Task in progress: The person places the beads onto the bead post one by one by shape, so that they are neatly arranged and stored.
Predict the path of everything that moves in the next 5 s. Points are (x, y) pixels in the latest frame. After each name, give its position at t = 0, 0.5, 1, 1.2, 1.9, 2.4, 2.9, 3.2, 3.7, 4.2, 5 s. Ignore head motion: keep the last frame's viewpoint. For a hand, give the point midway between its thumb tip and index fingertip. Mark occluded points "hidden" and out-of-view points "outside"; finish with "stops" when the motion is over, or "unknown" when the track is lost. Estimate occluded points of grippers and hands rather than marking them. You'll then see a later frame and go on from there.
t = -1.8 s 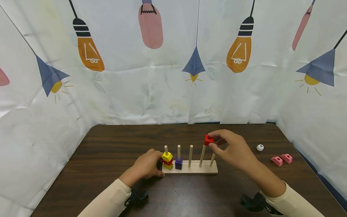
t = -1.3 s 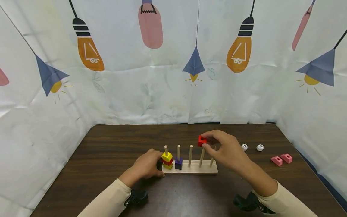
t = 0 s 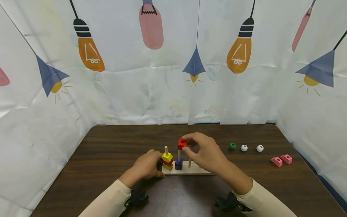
red cube bead: (183, 144) (179, 145) (179, 150) (179, 151) (179, 159) stops
right hand: (178, 147) (174, 148) (174, 149) (175, 148) (178, 152) (180, 159) (184, 164) (190, 173) (211, 176) (223, 158) (225, 146)

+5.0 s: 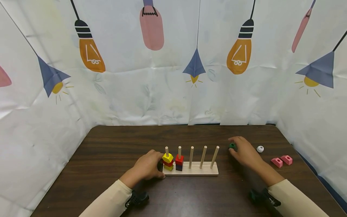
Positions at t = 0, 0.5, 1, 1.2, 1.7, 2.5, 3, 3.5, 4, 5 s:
green round bead: (233, 146) (227, 148) (223, 144) (222, 142) (220, 138) (213, 138) (205, 140) (198, 142) (193, 145) (192, 151)
right hand: (225, 146) (222, 148) (218, 146) (217, 144) (215, 141) (208, 140) (200, 144) (192, 145) (187, 148) (188, 147)

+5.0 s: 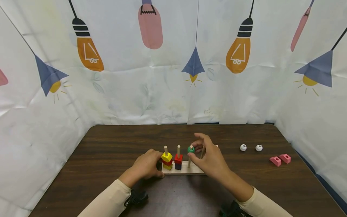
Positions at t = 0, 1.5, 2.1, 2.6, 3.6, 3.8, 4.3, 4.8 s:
green round bead: (191, 150) (189, 164) stops
white round bead: (243, 148) (243, 148) (243, 148) (243, 148) (243, 148) (243, 148) (237, 149) (231, 147)
right hand: (187, 146) (188, 157) (194, 169) (208, 177) (238, 150) (238, 149) (233, 149) (227, 148)

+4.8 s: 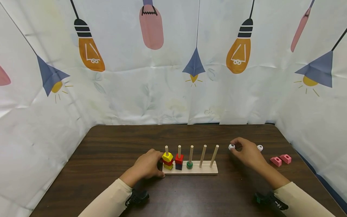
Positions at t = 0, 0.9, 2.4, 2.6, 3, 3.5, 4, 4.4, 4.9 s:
white round bead: (232, 147) (225, 138) (202, 142) (199, 143) (195, 144) (191, 146) (191, 151) (191, 155) (190, 161)
right hand: (228, 148) (221, 140) (197, 144) (194, 145) (189, 146) (186, 148) (187, 147) (190, 147) (190, 153)

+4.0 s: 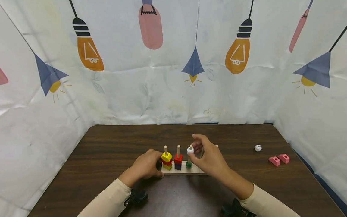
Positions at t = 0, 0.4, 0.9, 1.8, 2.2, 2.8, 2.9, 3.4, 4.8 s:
white round bead: (190, 151) (190, 155) (189, 161) stops
white round bead: (258, 148) (258, 148) (258, 148) (258, 148) (258, 148) (258, 148) (258, 148) (258, 148) (235, 145)
right hand: (186, 147) (189, 147) (189, 153) (203, 175) (219, 171) (248, 148) (250, 147) (254, 148) (232, 146)

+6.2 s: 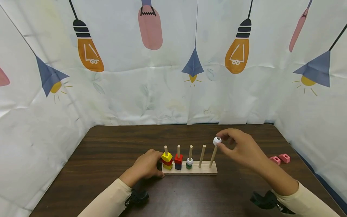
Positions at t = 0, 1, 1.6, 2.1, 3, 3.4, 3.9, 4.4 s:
white round bead: (217, 141) (201, 142) (193, 144) (191, 146) (190, 157) stops
right hand: (214, 143) (197, 145) (188, 146) (186, 147) (190, 150) (189, 155) (196, 169) (216, 177)

